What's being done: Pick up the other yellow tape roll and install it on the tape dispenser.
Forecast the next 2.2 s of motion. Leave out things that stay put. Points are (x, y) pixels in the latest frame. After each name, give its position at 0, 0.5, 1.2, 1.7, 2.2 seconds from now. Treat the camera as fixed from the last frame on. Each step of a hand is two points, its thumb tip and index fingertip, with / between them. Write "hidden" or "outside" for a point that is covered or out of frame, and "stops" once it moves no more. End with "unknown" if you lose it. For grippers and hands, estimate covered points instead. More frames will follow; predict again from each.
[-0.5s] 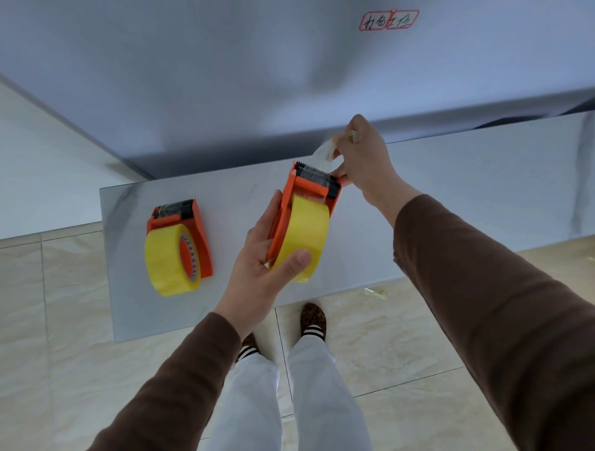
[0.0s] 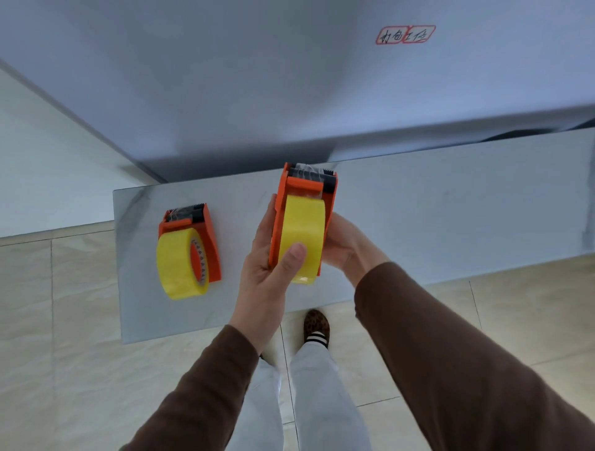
orange tape dispenser with yellow tape roll: (303, 223) (281, 241) (278, 229) stops
left hand: (311, 241)/(283, 207) (287, 248)/(266, 222) (289, 233)/(262, 216) (280, 245)/(262, 230) (283, 248)/(262, 231)
right hand: (296, 203)/(278, 210) (302, 249)/(274, 246) (312, 238)/(301, 239) (290, 246)/(276, 239) (291, 248)/(278, 242)

